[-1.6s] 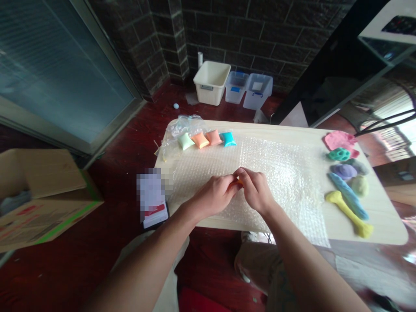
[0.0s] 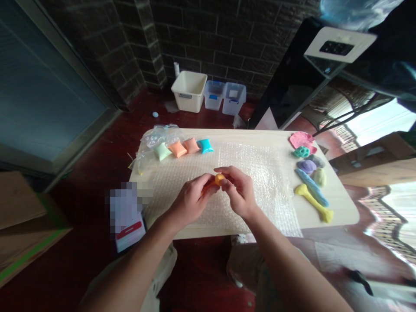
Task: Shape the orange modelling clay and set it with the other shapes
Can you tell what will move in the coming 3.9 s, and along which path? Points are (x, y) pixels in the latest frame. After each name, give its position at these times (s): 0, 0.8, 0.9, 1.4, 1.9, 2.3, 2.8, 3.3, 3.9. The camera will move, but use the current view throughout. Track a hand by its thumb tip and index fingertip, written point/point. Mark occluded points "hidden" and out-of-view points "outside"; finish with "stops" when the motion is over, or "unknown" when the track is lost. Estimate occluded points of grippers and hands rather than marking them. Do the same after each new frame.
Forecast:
orange modelling clay: (219, 179) (216, 188) (218, 182) (195, 176) (189, 175) (204, 165) (203, 163) (204, 165) (205, 169)
left hand: (218, 185)/(218, 187) (217, 192)/(218, 196) (219, 189)/(217, 196) (201, 164)/(194, 174) (198, 157)/(185, 173) (203, 159)/(206, 156) (212, 164)/(211, 159) (214, 165)/(212, 162) (213, 164)/(212, 167)
right hand: (221, 178)/(213, 175) (217, 174)/(211, 180) (223, 170)/(213, 172) (204, 179)/(201, 187) (192, 191)/(200, 200) (214, 176)/(208, 190) (209, 176)/(206, 185) (209, 175)/(206, 185) (206, 179)/(204, 188)

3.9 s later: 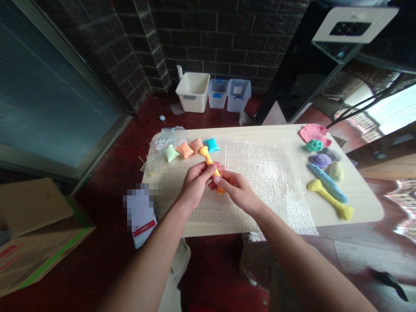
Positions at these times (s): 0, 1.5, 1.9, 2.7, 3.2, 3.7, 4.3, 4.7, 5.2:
orange modelling clay: (212, 168) (225, 170) (232, 172) (229, 165) (217, 168) (219, 170) (223, 179) (223, 181) (228, 189)
left hand: (219, 163)/(219, 166) (231, 175)/(228, 178) (222, 169)/(228, 172) (217, 171)/(216, 158) (211, 162)/(204, 154) (217, 167)/(211, 155) (224, 177)/(224, 164) (220, 174)/(221, 171) (220, 174)/(225, 170)
right hand: (214, 177)/(212, 186) (223, 173)/(220, 165) (250, 154)/(245, 150) (247, 153)/(247, 157) (226, 172)/(227, 169) (223, 178)/(222, 177) (218, 182)/(219, 182) (219, 179)/(222, 190) (222, 173)/(222, 189)

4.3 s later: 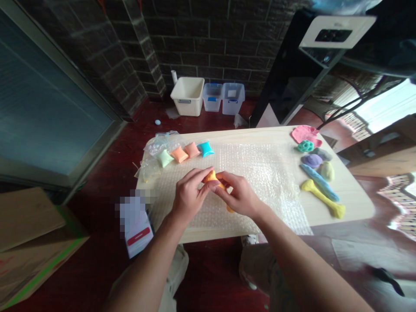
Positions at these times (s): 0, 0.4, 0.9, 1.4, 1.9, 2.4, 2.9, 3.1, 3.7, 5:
orange modelling clay: (216, 183) (216, 185) (222, 193) (219, 180) (221, 176) (219, 176) (227, 193) (239, 201) (246, 194) (244, 204)
left hand: (218, 181)/(217, 168) (214, 178)/(215, 175) (213, 178)/(218, 174) (218, 182)/(216, 166) (223, 184)/(224, 187) (221, 182)/(220, 186) (233, 186)/(230, 177) (243, 191)/(240, 181) (245, 192)/(247, 187) (255, 197)/(247, 187)
right hand: (211, 186)/(213, 186) (212, 184)/(216, 194) (214, 178)/(215, 193) (220, 174)/(213, 183) (223, 174)/(218, 167) (219, 180)/(218, 171) (231, 192)/(228, 177) (244, 198)/(240, 183) (250, 202)/(244, 187) (254, 204)/(248, 189)

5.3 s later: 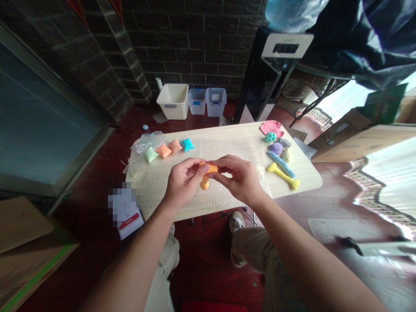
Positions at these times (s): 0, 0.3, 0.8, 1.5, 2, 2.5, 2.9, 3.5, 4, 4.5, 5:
orange modelling clay: (207, 176) (206, 180) (205, 185) (201, 187) (206, 185) (207, 188) (221, 190) (200, 193) (189, 166) (194, 175) (185, 183)
left hand: (212, 164)/(210, 165) (210, 164)/(210, 162) (210, 164)/(212, 164) (214, 169)/(214, 166) (212, 170)/(213, 163) (215, 172)/(214, 170) (220, 183)/(219, 173) (201, 174)/(203, 173) (193, 168)/(194, 171) (194, 172)/(194, 185) (187, 162)/(193, 176)
right hand: (207, 175)/(205, 165) (208, 174)/(205, 166) (210, 172)/(205, 168) (210, 179)/(205, 175) (213, 179)/(209, 169) (218, 177)/(216, 165) (219, 173)/(217, 168) (203, 172)/(201, 168) (191, 166)/(193, 164) (195, 171)/(191, 169) (192, 169)/(190, 167)

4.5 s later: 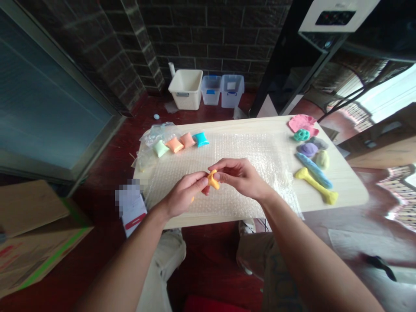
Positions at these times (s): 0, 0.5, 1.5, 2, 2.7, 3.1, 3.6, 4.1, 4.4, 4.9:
orange modelling clay: (211, 180) (200, 190) (210, 175) (211, 177) (204, 167) (205, 168) (201, 166) (196, 164) (197, 164) (201, 171)
left hand: (211, 176)/(210, 191) (203, 163)/(210, 180) (211, 176)/(209, 189) (210, 179)/(206, 194) (205, 173)/(206, 176) (209, 179)/(210, 177) (207, 176)/(208, 176) (201, 168)/(201, 176) (204, 169)/(203, 175) (203, 165)/(203, 179)
right hand: (213, 177)/(208, 173) (211, 174)/(207, 170) (211, 172)/(212, 173) (213, 174)/(213, 174) (204, 176)/(202, 159) (202, 180)/(202, 155) (191, 188)/(204, 158) (195, 185)/(200, 161) (195, 186)/(198, 160) (209, 172)/(203, 161)

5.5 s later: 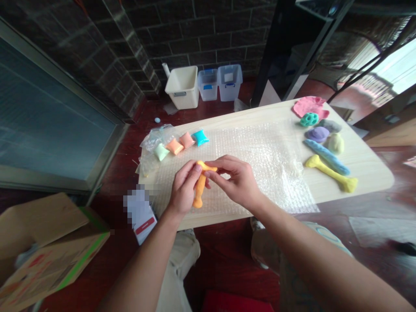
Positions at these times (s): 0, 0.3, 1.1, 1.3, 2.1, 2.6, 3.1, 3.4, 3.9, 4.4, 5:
orange modelling clay: (201, 182) (207, 178) (210, 183) (213, 186) (202, 181) (199, 202) (198, 204) (199, 204) (198, 205) (199, 204) (201, 201)
left hand: (202, 164)/(206, 172) (203, 168)/(204, 165) (210, 184)/(209, 179) (208, 186)/(210, 181) (209, 178)/(214, 184) (211, 182)/(213, 195) (211, 180)/(216, 184) (210, 181)/(216, 184) (211, 181)/(216, 187) (211, 182)/(215, 188) (209, 180)/(216, 184)
right hand: (205, 174)/(203, 167) (207, 178)/(207, 164) (213, 185)/(208, 182) (215, 187)/(210, 183) (206, 181)/(206, 164) (214, 189)/(205, 174) (212, 189)/(203, 180) (211, 190)/(203, 176) (212, 189)/(201, 184) (212, 189)/(206, 178) (213, 187)/(210, 177)

